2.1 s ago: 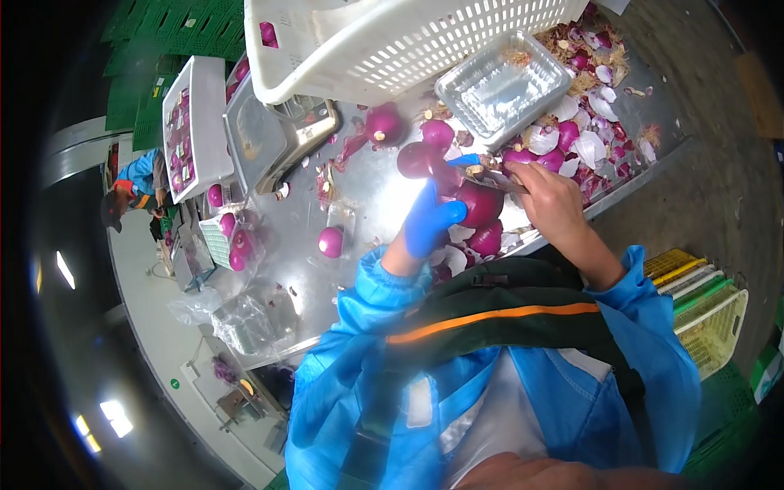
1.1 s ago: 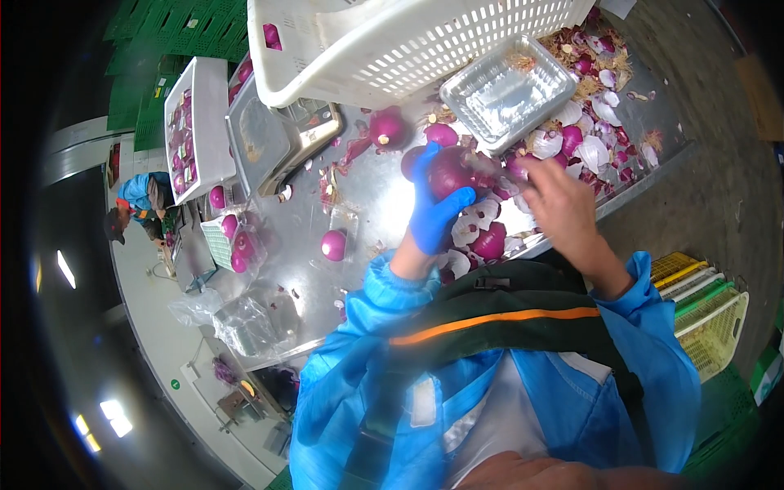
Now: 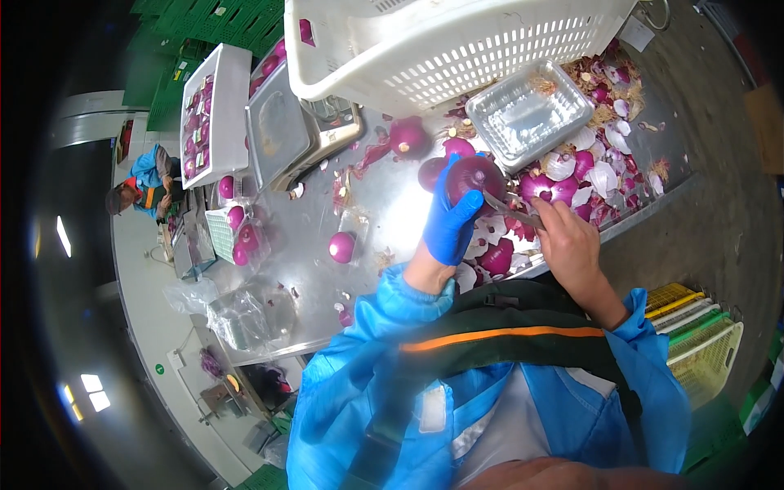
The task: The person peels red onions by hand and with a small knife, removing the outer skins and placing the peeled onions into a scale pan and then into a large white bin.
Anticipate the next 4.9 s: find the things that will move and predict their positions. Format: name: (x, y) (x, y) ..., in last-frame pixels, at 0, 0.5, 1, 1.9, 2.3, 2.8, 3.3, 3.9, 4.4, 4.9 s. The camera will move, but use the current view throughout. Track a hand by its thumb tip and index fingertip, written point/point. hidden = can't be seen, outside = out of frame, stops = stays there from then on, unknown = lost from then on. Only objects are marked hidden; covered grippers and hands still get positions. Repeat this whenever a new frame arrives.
red onion: (474, 183) (485, 187) (480, 181) (484, 192) (475, 181) (480, 184) (485, 182) (495, 193) (483, 186) (488, 187)
small curved knife: (514, 213) (524, 206) (541, 180) (546, 180) (520, 206) (524, 211) (524, 206) (551, 176) (527, 209) (539, 176)
left hand: (471, 190)/(481, 165) (498, 201)/(489, 169) (494, 199)/(475, 165) (497, 215)/(479, 170) (490, 204)/(463, 157) (491, 203)/(467, 158) (494, 202)/(473, 154) (506, 216)/(479, 159) (495, 205)/(471, 155) (501, 210)/(476, 159)
right hand: (544, 231)/(537, 202) (549, 218)/(543, 188) (549, 207)/(544, 190) (550, 197)/(547, 171) (540, 220)/(536, 190) (549, 221)/(541, 191) (552, 216)/(542, 186) (555, 201)/(554, 178) (552, 224)/(544, 193) (528, 204)/(521, 203)

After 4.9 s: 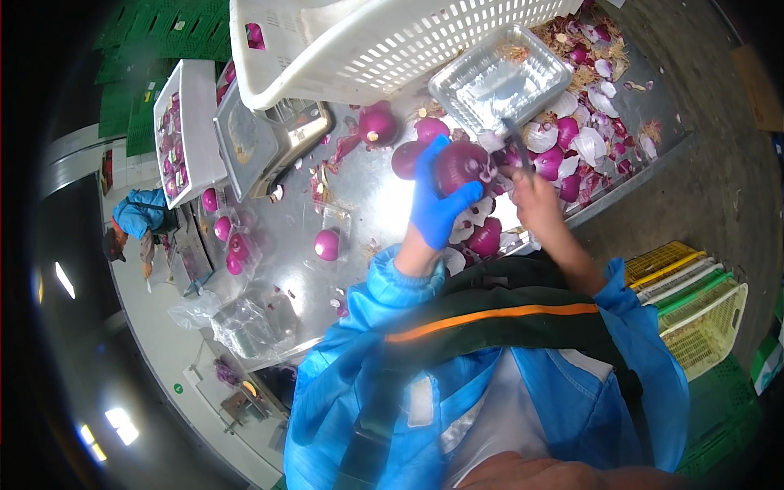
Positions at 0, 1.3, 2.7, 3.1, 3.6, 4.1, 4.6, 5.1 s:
red onion: (463, 170) (459, 185) (465, 187) (477, 194) (466, 186) (463, 191) (473, 201) (469, 198)
small curved knife: (521, 149) (504, 199) (510, 181) (505, 207) (506, 203) (510, 201) (525, 157) (480, 213)
left hand: (479, 194)/(448, 141) (454, 188)/(467, 164) (478, 208)/(459, 159) (482, 215)/(474, 167) (459, 184)/(469, 168) (459, 185)/(470, 171) (475, 206)/(467, 178) (477, 209)/(471, 176)
right hand: (511, 180)/(505, 179) (536, 200)/(526, 176) (520, 199)/(519, 181) (510, 192)/(512, 177) (534, 212)/(525, 180) (538, 198)/(530, 177) (520, 181)/(517, 168) (498, 200)/(498, 184)

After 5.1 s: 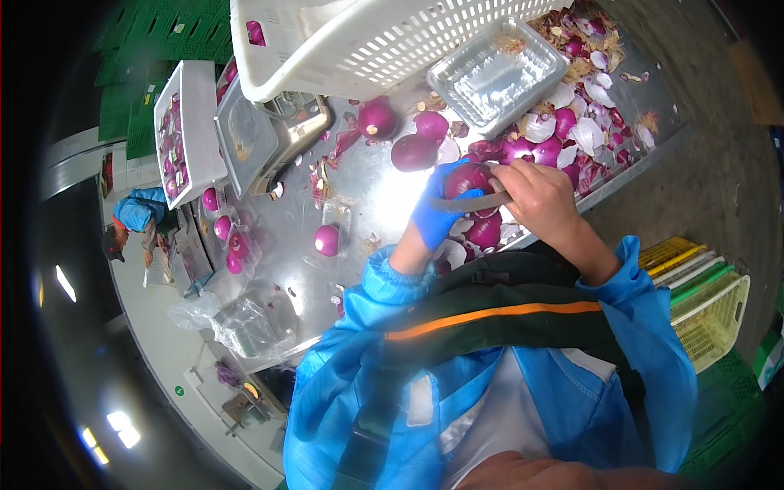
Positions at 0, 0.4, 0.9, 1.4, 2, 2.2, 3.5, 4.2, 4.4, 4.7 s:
red onion: (469, 187) (460, 172) (469, 180) (475, 186) (456, 180) (455, 183) (469, 199) (465, 188) stops
small curved knife: (480, 202) (503, 184) (525, 159) (519, 163) (501, 196) (500, 194) (517, 153) (478, 193) (508, 166) (495, 180)
left hand: (477, 198)/(470, 166) (462, 188)/(453, 149) (479, 198)/(455, 148) (475, 202)/(468, 163) (445, 173)/(453, 171) (449, 175)/(457, 172) (472, 199)/(466, 172) (472, 197)/(461, 166) (468, 194)/(465, 164) (465, 194)/(469, 163)
right hand: (497, 189)/(498, 173) (520, 196)/(523, 163) (524, 192)/(526, 166) (511, 169)/(518, 158) (529, 192)/(522, 171) (527, 185)/(520, 168) (513, 177)/(510, 166) (493, 196)/(495, 171) (511, 178)/(519, 173) (495, 192)/(499, 166)

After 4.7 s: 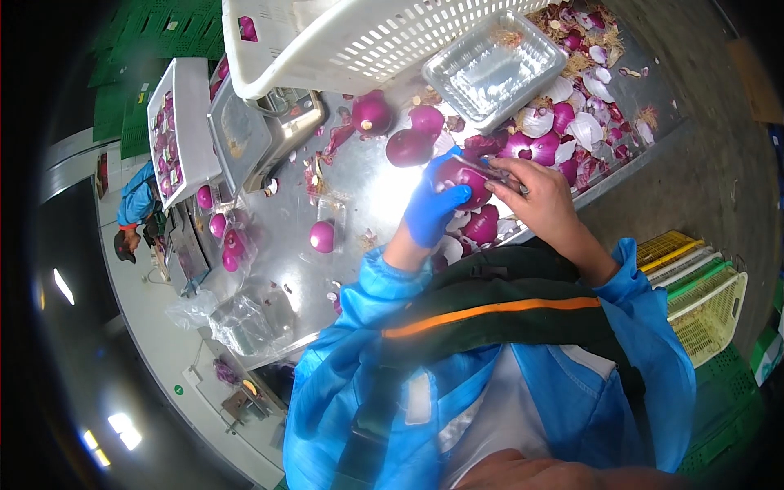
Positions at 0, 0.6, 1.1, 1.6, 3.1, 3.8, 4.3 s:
red onion: (464, 184) (471, 192) (471, 182) (452, 174) (454, 209) stops
small curved knife: (492, 175) (506, 170) (509, 159) (499, 190) (489, 179) (501, 166) (462, 204)
left hand: (462, 190)/(466, 157) (474, 202)/(469, 162) (470, 191)/(463, 158) (450, 172)/(454, 153) (458, 215)/(455, 191) (456, 208)/(461, 184) (465, 219)/(459, 188)
right hand: (493, 188)/(497, 160) (506, 179)/(516, 171) (494, 180)/(495, 160) (529, 197)/(523, 172) (493, 197)/(493, 192) (501, 182)/(508, 167) (491, 201)/(486, 188)

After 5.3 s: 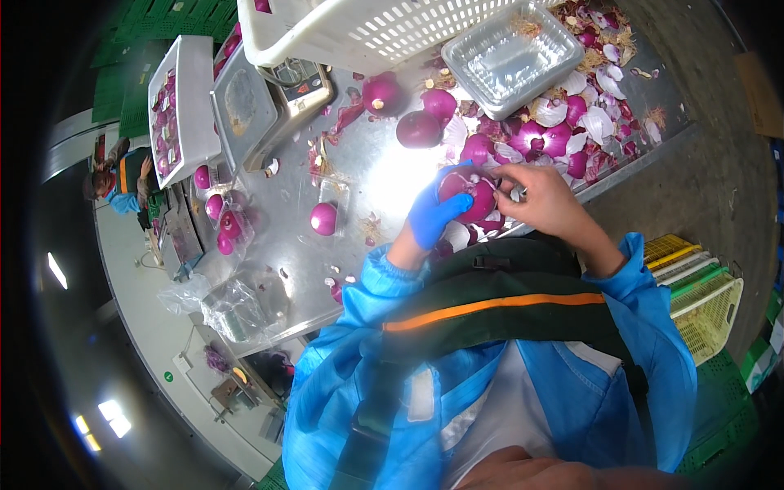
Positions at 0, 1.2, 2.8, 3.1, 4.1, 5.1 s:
red onion: (467, 195) (455, 174) (480, 200) (471, 174) (471, 184) (458, 182)
small curved knife: (505, 186) (495, 167) (504, 144) (510, 155) (490, 166) (500, 146)
left hand: (468, 199)/(472, 169) (463, 183)/(443, 147) (482, 220)/(472, 159) (455, 174)/(472, 147) (459, 169)/(473, 155) (472, 208)/(448, 137)
right hand: (496, 200)/(491, 178) (505, 184)/(502, 166) (506, 170)/(511, 160) (498, 173)/(505, 147) (504, 178)/(505, 159) (491, 172)/(493, 147)

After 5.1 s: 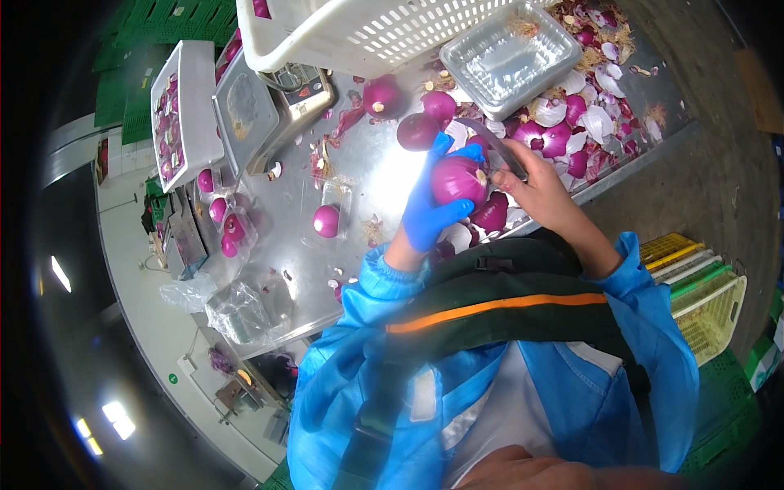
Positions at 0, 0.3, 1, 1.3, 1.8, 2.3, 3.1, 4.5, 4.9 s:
red onion: (458, 183) (454, 186) (395, 204) (392, 218) (333, 226) (290, 224) (294, 218) (318, 206) (318, 206)
small curved knife: (500, 147) (532, 143) (481, 164) (445, 170) (424, 164) (355, 187) (361, 147) (451, 123) (476, 145)
dark red onion: (418, 132) (418, 132) (418, 132) (418, 132) (418, 132) (418, 132) (418, 132) (436, 147) (430, 160)
left hand: (472, 209)/(448, 139) (471, 210)/(443, 141) (440, 215)/(395, 162) (451, 227)/(410, 181) (387, 225)/(348, 191) (314, 213)/(291, 211) (335, 207)/(310, 197) (423, 159)/(418, 129) (413, 166)/(430, 140)
right hand: (491, 173)/(493, 148) (494, 187)/(490, 183) (490, 177)/(490, 162) (442, 197)/(441, 174) (425, 187)/(436, 185) (366, 199)/(368, 189) (368, 171)/(372, 164) (445, 152)/(452, 122) (473, 159)/(468, 134)

